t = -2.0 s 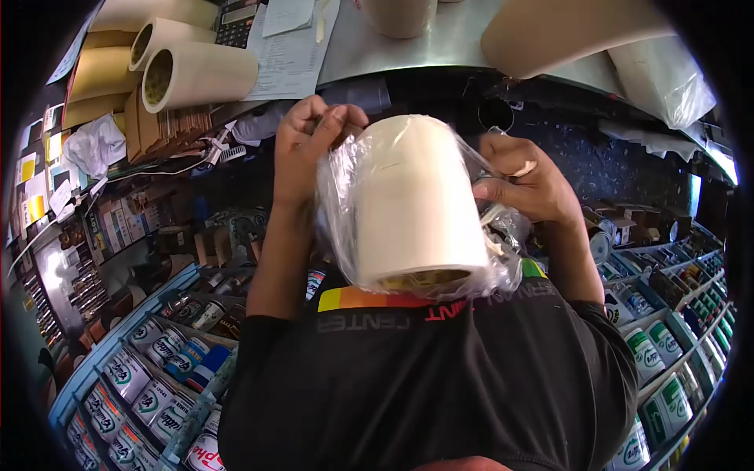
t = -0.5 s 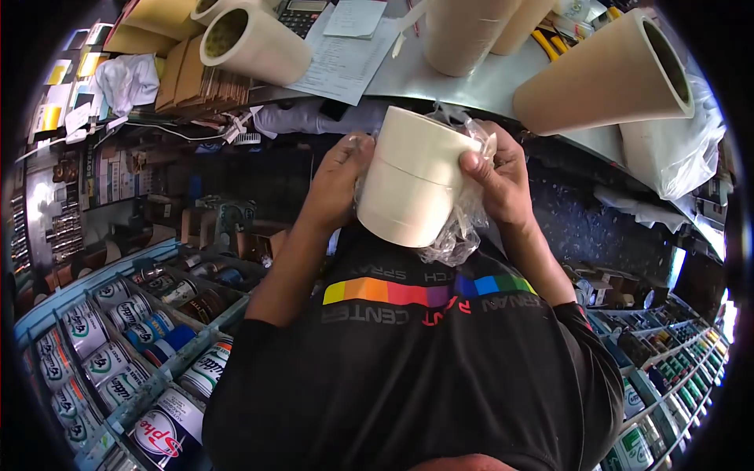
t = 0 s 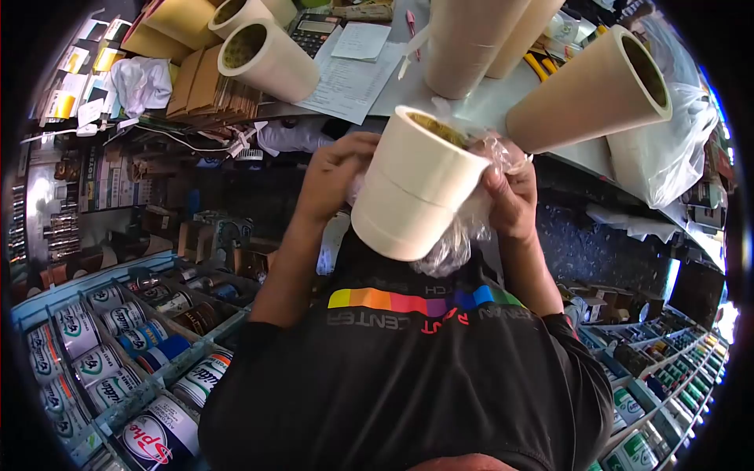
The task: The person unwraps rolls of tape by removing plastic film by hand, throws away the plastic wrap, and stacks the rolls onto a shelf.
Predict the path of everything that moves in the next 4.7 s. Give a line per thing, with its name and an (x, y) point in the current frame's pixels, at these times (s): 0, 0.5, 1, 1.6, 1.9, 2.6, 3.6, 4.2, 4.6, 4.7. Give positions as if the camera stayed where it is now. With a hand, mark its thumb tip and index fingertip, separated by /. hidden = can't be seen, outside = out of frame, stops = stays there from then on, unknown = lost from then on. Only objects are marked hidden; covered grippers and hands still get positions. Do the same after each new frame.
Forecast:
short stack of cream masking tape rolls: (409, 207) (399, 230) (395, 216) (398, 208) (382, 213) (320, 146) (203, 41) (180, 12) outside outside
single cream masking tape roll: (435, 148) (402, 174) (390, 164) (414, 158) (436, 137) hidden hidden hidden hidden hidden
medium stack of cream masking tape rolls: (269, 60) (269, 60) (269, 60) (269, 60) (269, 60) (269, 60) (262, 69) (263, 44) (338, 27) (361, 36)
clear plastic wrap: (469, 218) (445, 243) (484, 249) (526, 153) (544, 168) (510, 199) (450, 231) (412, 166) (438, 173) (462, 216)
left hand: (368, 158)/(380, 139) (380, 191)/(388, 162) (379, 214)/(396, 172) (394, 228)/(412, 144) (377, 223)/(397, 141) (319, 168)/(287, 77) (252, 42)/(195, 35) (242, 8)/(172, 2) outside (393, 7)/outside
right hand: (488, 174)/(469, 157) (413, 268)/(414, 185) (482, 246)/(479, 232) (528, 171)/(523, 140) (594, 160)/(574, 125) (542, 183)/(524, 145) (454, 233)/(455, 228) (400, 145)/(398, 131) (443, 187)/(448, 171) (466, 226)/(468, 220)

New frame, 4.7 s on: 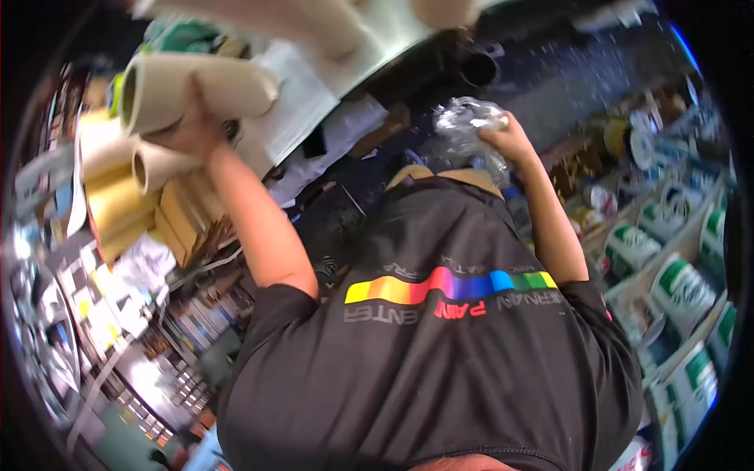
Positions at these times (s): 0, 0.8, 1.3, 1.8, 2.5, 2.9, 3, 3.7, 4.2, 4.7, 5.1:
single cream masking tape roll: hidden (481, 97) (486, 109) (593, 123) (110, 93) stops
clear plastic wrap: (469, 130) (475, 122) (512, 124) (658, 157) (633, 23) (351, 104) (373, 90) (500, 11) outside outside outside
tall stack of cream masking tape rolls: (295, 21) (295, 21) (295, 21) (295, 21) (295, 21) (295, 21) (295, 21) (295, 21) outside outside outside
tall stack of cream masking tape rolls: (445, 12) (445, 12) (445, 12) (445, 12) (445, 12) (445, 12) (445, 12) (445, 12) outside outside outside
left hand: (207, 58)/(139, 102) (436, 182)/(435, 170) (436, 176)/(432, 163) (576, 132)/(565, 66) (143, 91)/(83, 119) (389, 167)/(371, 67) (380, 122)/(375, 80) (502, 65)/outside outside outside outside
right hand: (479, 135)/(478, 127) (476, 132)/(476, 128) (481, 111)/(481, 110) (661, 166)/(640, 118) unknown

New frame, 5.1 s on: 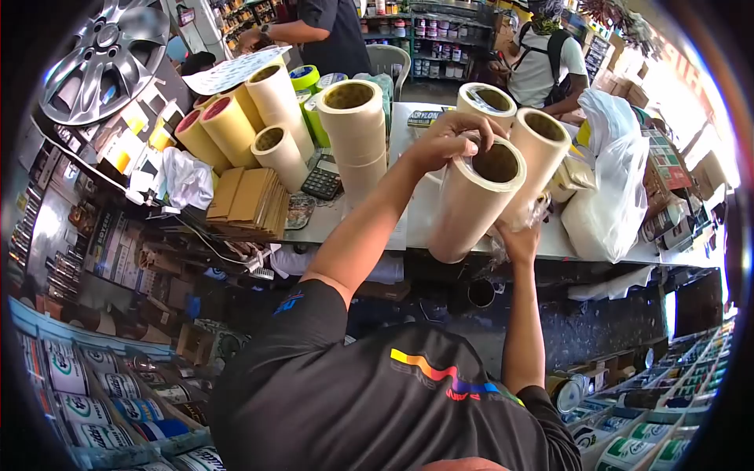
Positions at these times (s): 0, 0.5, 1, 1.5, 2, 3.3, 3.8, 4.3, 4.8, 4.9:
clear plastic wrap: (524, 220) (514, 200) (598, 353) (585, 322) (517, 247) (494, 222) (528, 206) (539, 192) (522, 216) (525, 219)
tall stack of cream masking tape rolls: (476, 194) (478, 190) (552, 297) (550, 281) (516, 205) (486, 173) stops
tall stack of cream masking tape rolls: (484, 108) (493, 112) (471, 174) (486, 106) stops
tall stack of cream masking tape rolls: (533, 159) (549, 164) stops
clear plastic wrap: (476, 194) (481, 192) (551, 295) (551, 279) (516, 209) (456, 199) (476, 195) (485, 190) (492, 216) (484, 222)
clear plastic wrap: (484, 106) (493, 112) (466, 198) (486, 105) stops
left hand: (472, 151)/(482, 148) (512, 116)/(510, 104) (509, 131)/(502, 99) (587, 250)/(581, 224) (538, 173)/(532, 165) (431, 217)/(429, 199) (500, 175)/(492, 136) (509, 184)/(510, 165) (513, 186)/(511, 178) (499, 178)/(501, 162)
right hand: (495, 222)/(525, 201) (497, 220)/(517, 180) (590, 350)/(606, 335) (566, 322)/(591, 311) (512, 263)/(532, 229) (486, 230)/(501, 200) (508, 207)/(545, 162) (520, 188)/(532, 176) (506, 210)/(516, 197) (513, 215)/(518, 201)

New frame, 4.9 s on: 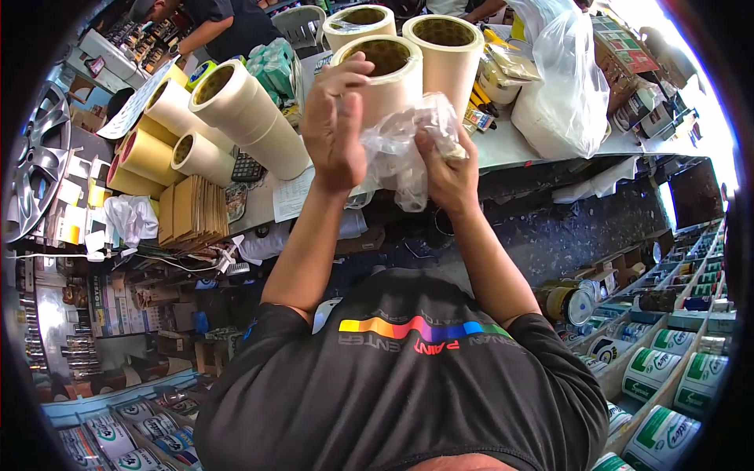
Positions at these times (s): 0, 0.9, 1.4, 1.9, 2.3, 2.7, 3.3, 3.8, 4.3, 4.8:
clear plastic wrap: (436, 132) (447, 126) (424, 141) (409, 184) (446, 134) (419, 149) (399, 191) (412, 204) (392, 214) (395, 185)
tall stack of cream masking tape rolls: (382, 100) (373, 112) (368, 105) (389, 109) (377, 106) (382, 104) (384, 114) (289, 94) (256, 106) (254, 131)
clear plastic wrap: (389, 151) (387, 143) (377, 125) (378, 195) (389, 172) (372, 179) (378, 189) (345, 177) stops
left hand: (360, 98)/(360, 79) (415, 99)/(363, 76) (379, 101)/(369, 76) (377, 94)/(376, 63) (350, 93)/(335, 79) (395, 74)/(390, 66) (411, 95)/(351, 48) (225, 54)/(200, 37) (193, 87)/(164, 72) (185, 125)/(165, 85)
right hand: (416, 132)/(421, 115) (425, 114)/(426, 97) (399, 142)/(406, 116) (393, 191)/(411, 170) (405, 139)/(431, 102) (385, 159)/(413, 128) (400, 198)/(399, 173) (406, 206)/(411, 184) (385, 199)/(385, 200) (382, 163)/(353, 129)

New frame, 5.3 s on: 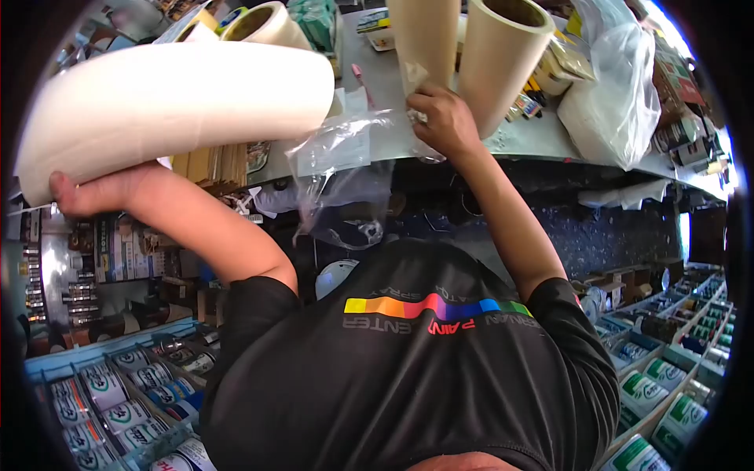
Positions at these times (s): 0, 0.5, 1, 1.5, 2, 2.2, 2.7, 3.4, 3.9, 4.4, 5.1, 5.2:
clear plastic wrap: (421, 121) (362, 185) (428, 172) (420, 135) (416, 85) (422, 88) (410, 194) (633, 226) (507, 185) (513, 217) hidden (719, 177)
tall stack of cream masking tape rolls: (177, 104) (162, 147) (162, 148) (226, 124) (233, 118) stops
tall stack of cream masking tape rolls: (425, 41) (425, 41) (425, 41) (425, 41) (425, 41) (428, 31) (370, 35) (377, 112) (415, 131) (423, 171) (467, 164) (471, 122)
clear plastic wrap: (339, 177) (317, 174) (402, 188) (394, 172) (414, 150) (406, 151) hidden hidden hidden hidden hidden hidden
clear plastic wrap: (421, 57) (421, 57) (421, 57) (421, 57) (421, 57) (423, 43) (384, 76) (518, 127) (473, 143) (501, 157) (513, 74) (533, 42)
left hand: (64, 179)/(49, 149) (81, 203)/(68, 163) (94, 169)/(90, 146) (227, 107)/(176, 124) (355, 46)/(300, 18) (440, 2)/outside outside (221, 88)/(245, 19) (267, 48)/(347, 19) (392, 61)/(447, 30) (461, 191)/(481, 104) (465, 170)/(462, 53)
right hand: (421, 121)/(415, 108) (305, 153)/(306, 100) (401, 155)/(413, 141) (410, 141)/(416, 112) (408, 97)/(429, 72) (392, 101)/(415, 87) (405, 196)/(410, 181) (647, 218)/(642, 204) (480, 206)/(495, 126) (505, 153)/(478, 146) unknown

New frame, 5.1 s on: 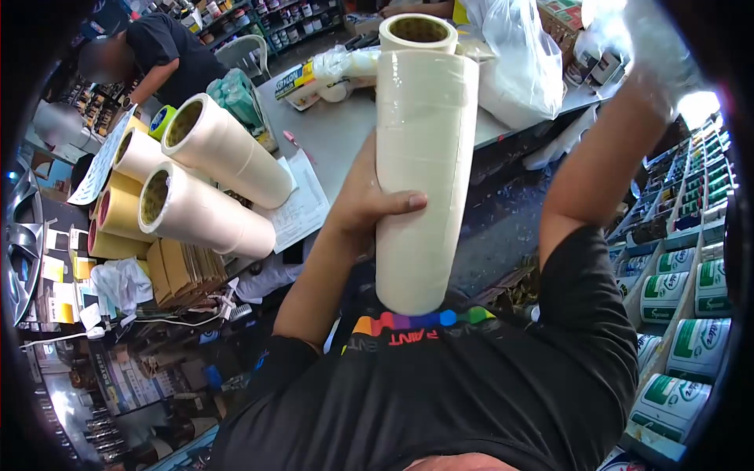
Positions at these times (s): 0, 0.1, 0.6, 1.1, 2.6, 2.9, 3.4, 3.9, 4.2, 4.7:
clear plastic wrap: (654, 53) (626, 75) (561, 142) (636, 198) (628, 161) (635, 149) hidden hidden hidden hidden
tall stack of cream masking tape rolls: (422, 179) (408, 143) (429, 152) (539, 160) (647, 122) (642, 137) (652, 126) (657, 94) (651, 95) (609, 156)
clear plastic wrap: (430, 88) (430, 52) (523, 162) (600, 203) hidden hidden hidden hidden hidden hidden
left hand: (429, 200)/(413, 124) (425, 183)/(383, 87) (430, 182)/(443, 121) (500, 201)/(514, 115) (647, 134)/(643, 119) (646, 144)/(639, 136) (654, 132)/(647, 120) (667, 113)/(657, 85) (659, 107)/(656, 93) (618, 181)/(605, 178)
right hand: (577, 7)/outside (596, 27)/(581, 8) (545, 114)/(538, 100) (656, 193)/(645, 177) (628, 163)/(633, 161) (638, 159)/(639, 156) (629, 154)/(627, 153) (656, 118)/(643, 108) (652, 112)/(633, 100) (614, 150)/(585, 147)

